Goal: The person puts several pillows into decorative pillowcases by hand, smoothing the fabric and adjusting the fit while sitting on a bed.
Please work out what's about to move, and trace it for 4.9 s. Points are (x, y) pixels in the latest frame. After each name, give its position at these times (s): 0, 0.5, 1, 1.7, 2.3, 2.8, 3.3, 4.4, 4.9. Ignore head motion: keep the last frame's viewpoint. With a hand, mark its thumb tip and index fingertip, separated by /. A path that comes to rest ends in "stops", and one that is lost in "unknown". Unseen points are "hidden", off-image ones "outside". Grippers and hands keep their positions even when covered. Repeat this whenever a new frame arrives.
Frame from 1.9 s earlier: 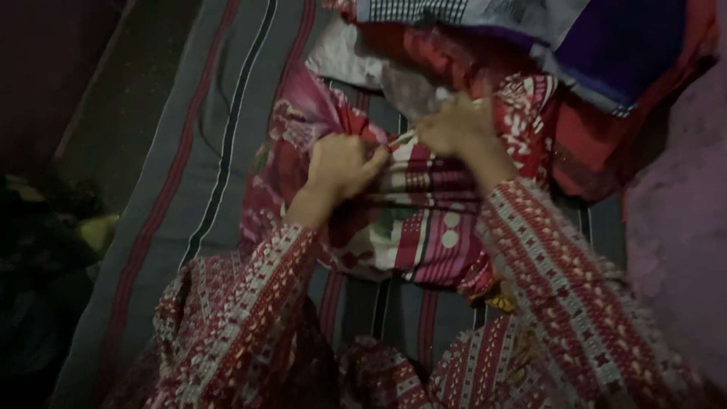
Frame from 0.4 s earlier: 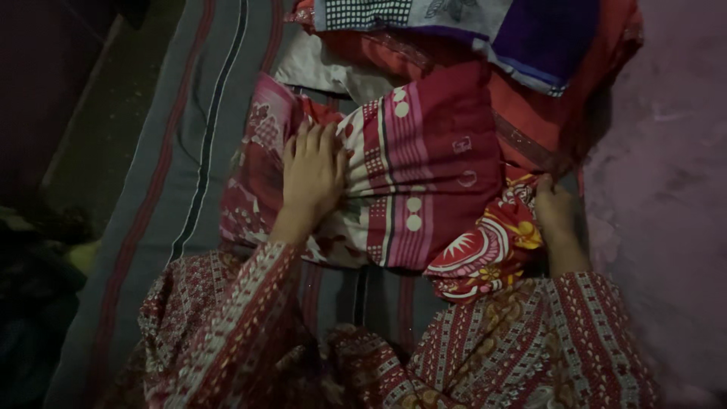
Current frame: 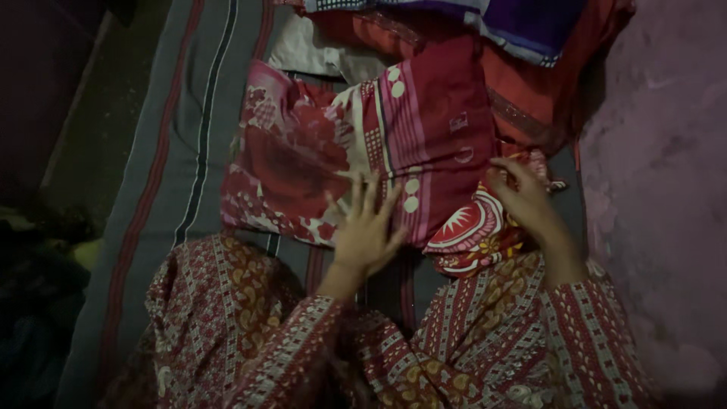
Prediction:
pink rose-print pillow: (366, 157) (368, 156) (365, 158) (325, 132) stops
red pillowcase with white and yellow patterns: (488, 222) (503, 215) (553, 204) (553, 137) (391, 194) (370, 198) (360, 203) (394, 178) (359, 209)
left hand: (410, 224)/(399, 180) (393, 213)/(409, 185) (393, 223)/(410, 199) (447, 206)/(471, 201) (313, 200)/(305, 178) (222, 149)/(239, 147) (216, 140)/(240, 151) (232, 70)/(249, 78) outside
right hand: (488, 175)/(494, 158) (524, 222)/(523, 186) (618, 191)/(632, 188) (690, 70)/(697, 36) (429, 200)/(461, 178) (531, 147)/(526, 148) (471, 178)/(471, 165) (657, 104)/(670, 93) (652, 18)/outside

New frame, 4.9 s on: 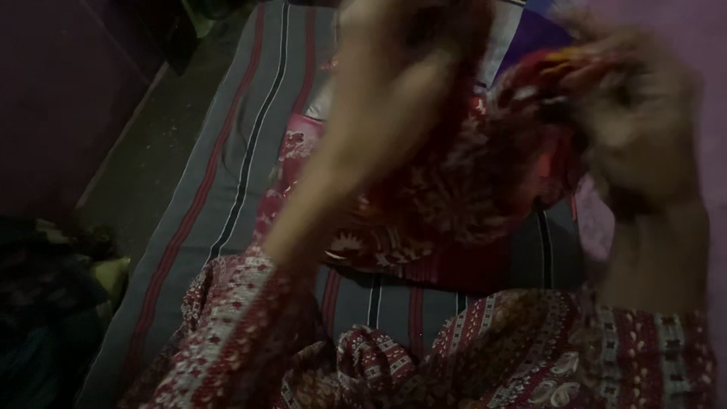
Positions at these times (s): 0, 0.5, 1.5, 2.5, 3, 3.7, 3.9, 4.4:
pink rose-print pillow: (298, 159) (298, 159) (298, 159) (387, 184) (384, 174) (376, 190) (374, 194) (384, 193)
red pillowcase with white and yellow patterns: (460, 170) (495, 129) (610, 203) (524, 212) stops
left hand: (458, 26)/(467, 7) (490, 174)/(478, 111) (406, 175)/(403, 156) (297, 184)/(287, 198) (298, 191)/(286, 178) (361, 177)/(357, 153) (348, 182)/(349, 161) (340, 235)/(311, 247)
right hand: (657, 88)/(679, 73) (607, 127)/(695, 84) (637, 235)/(700, 208) (466, 176)/(513, 177) (520, 158)/(521, 162) (404, 199)/(409, 173) (400, 194)/(407, 176) (388, 152)/(400, 128)

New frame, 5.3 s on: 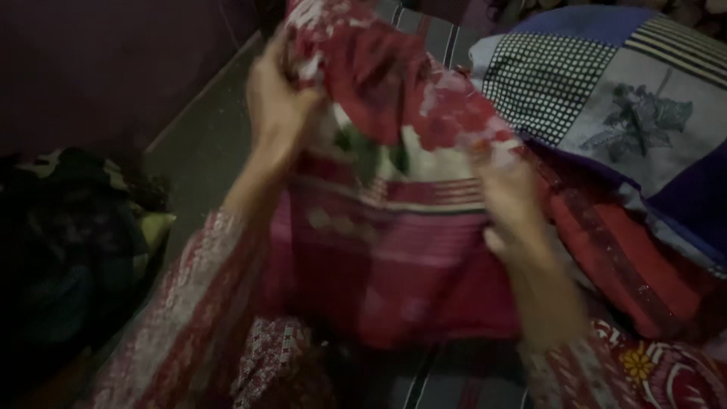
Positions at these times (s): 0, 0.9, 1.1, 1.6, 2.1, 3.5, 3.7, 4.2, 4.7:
pink rose-print pillow: (392, 182) (334, 163) (330, 158) (338, 167) (350, 152) (329, 186) stops
purple and blue patchwork pillow: (619, 119) (619, 119) (619, 119) (619, 119) (625, 106) (480, 246) (475, 242) (481, 238) (485, 241)
left hand: (319, 87)/(295, 33) (265, 170)/(211, 152) (281, 191)/(240, 169) (394, 225)/(393, 195) (376, 217)/(381, 192) (423, 299)/(403, 276) (411, 296)/(397, 278) (381, 263)/(378, 261) (385, 258)/(378, 258)
right hand: (480, 141)/(471, 138) (354, 247)/(361, 237) (362, 261)/(378, 257) (531, 203)/(564, 160) (653, 165)/(683, 108) (482, 327)/(476, 326) (548, 327)/(547, 336) (567, 325)/(556, 339) (558, 362)/(553, 361)

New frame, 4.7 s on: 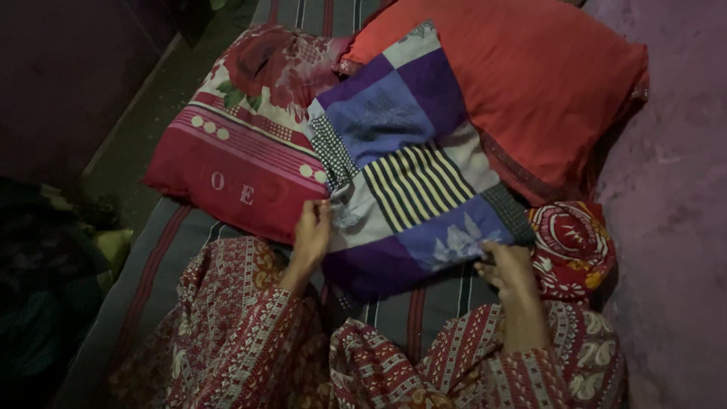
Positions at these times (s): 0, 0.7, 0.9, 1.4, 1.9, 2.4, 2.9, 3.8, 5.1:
left hand: (328, 203)/(324, 208) (344, 230)/(349, 213) (329, 220)/(333, 206) (331, 220)/(317, 229) (329, 235)/(328, 227) (299, 200)/(312, 209) (352, 229)/(362, 232) (347, 216)/(336, 203) (357, 228)/(359, 230)
right hand: (482, 244)/(482, 247) (477, 208)/(499, 225) (479, 217)/(498, 234) (469, 227)/(500, 224) (477, 225)/(505, 225) (478, 227)/(478, 240) (510, 224)/(520, 231) (380, 261)/(384, 265) (460, 229)/(462, 228)

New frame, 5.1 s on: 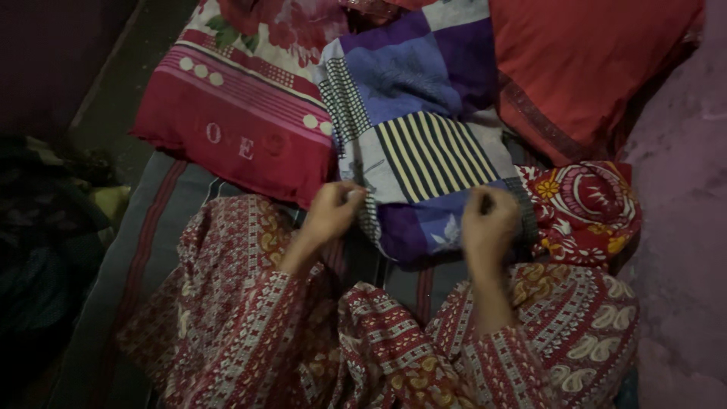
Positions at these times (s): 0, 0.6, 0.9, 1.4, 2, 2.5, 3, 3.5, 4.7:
purple and blue patchwork pillow: (420, 139) (401, 134) (397, 121) (388, 123) (376, 209) (376, 208) stops
left hand: (361, 192)/(364, 194) (466, 233)/(439, 165) (414, 173)/(404, 142) (435, 209)/(393, 152) (382, 174)/(405, 106) (363, 169)/(418, 116) (449, 135)/(447, 127) (457, 137)/(455, 135) (464, 171)/(458, 162)
right hand: (476, 192)/(478, 191) (495, 188)/(470, 188) (444, 196)/(441, 181) (415, 142)/(425, 119) (485, 117)/(474, 134) (460, 115)/(459, 102) (496, 104)/(487, 115) (480, 139)/(486, 135) (501, 167)/(491, 155)

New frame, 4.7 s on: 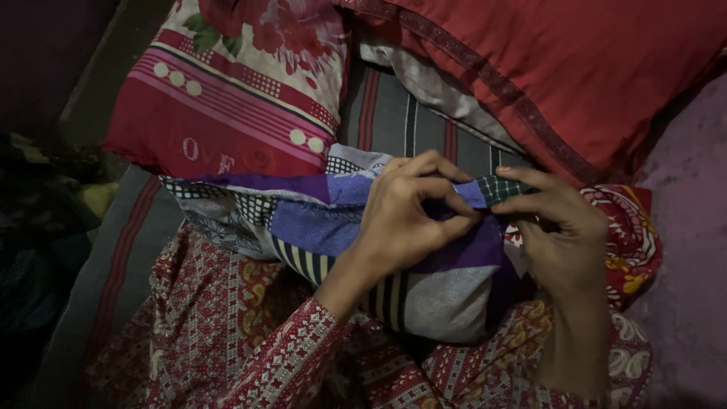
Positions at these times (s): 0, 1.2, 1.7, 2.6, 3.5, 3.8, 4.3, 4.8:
purple and blue patchwork pillow: (363, 250) (367, 249) (366, 254) (377, 289) (363, 307) (339, 289) (353, 300) (377, 305)
left hand: (469, 221)/(463, 210) (492, 200)/(489, 184) (463, 189)/(471, 186) (368, 83)/(375, 87) (403, 242)/(397, 240) (426, 191)/(417, 200) outside/(346, 6) (386, 224)/(385, 209)
right hand: (513, 213)/(502, 201) (497, 208)/(521, 189) (498, 223)/(505, 215) (471, 292)/(481, 293) (463, 308)/(483, 293) (442, 286)/(447, 262) (431, 340)/(434, 335) (442, 273)/(439, 252)

